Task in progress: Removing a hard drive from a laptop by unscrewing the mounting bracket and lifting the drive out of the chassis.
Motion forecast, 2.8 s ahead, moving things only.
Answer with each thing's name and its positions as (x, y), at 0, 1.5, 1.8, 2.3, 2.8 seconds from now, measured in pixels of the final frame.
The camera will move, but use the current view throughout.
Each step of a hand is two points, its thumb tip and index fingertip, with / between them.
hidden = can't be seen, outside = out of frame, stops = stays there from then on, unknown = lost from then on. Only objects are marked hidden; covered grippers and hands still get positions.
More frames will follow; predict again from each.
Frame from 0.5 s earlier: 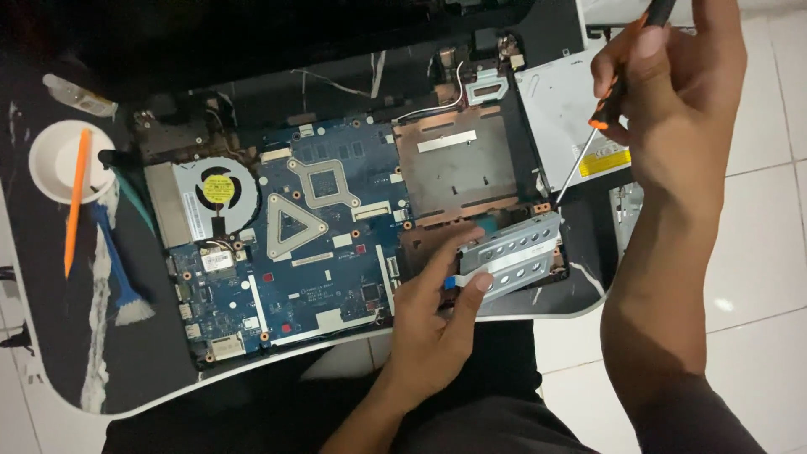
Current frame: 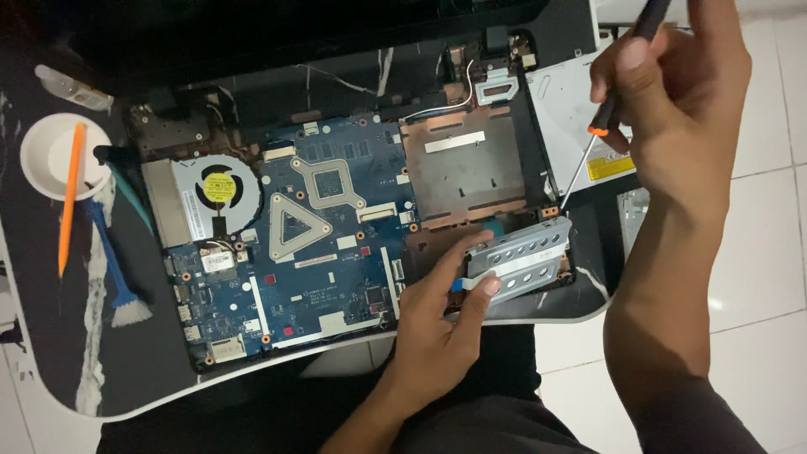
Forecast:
orange and black screwdriver: (608, 112) (586, 116) (585, 120) (665, 95) (658, 165)
silver metal hard drive bracket: (520, 260) (519, 262) (518, 263) (503, 262) (486, 260)
left hand: (490, 282)/(491, 236) (497, 286)/(485, 240) (494, 286)/(483, 240) (482, 275)/(463, 224) (464, 270)/(448, 224)
right hand: (627, 41)/outside (564, 100)/outside (568, 106)/outside (688, 57)/outside (673, 142)/(776, 55)

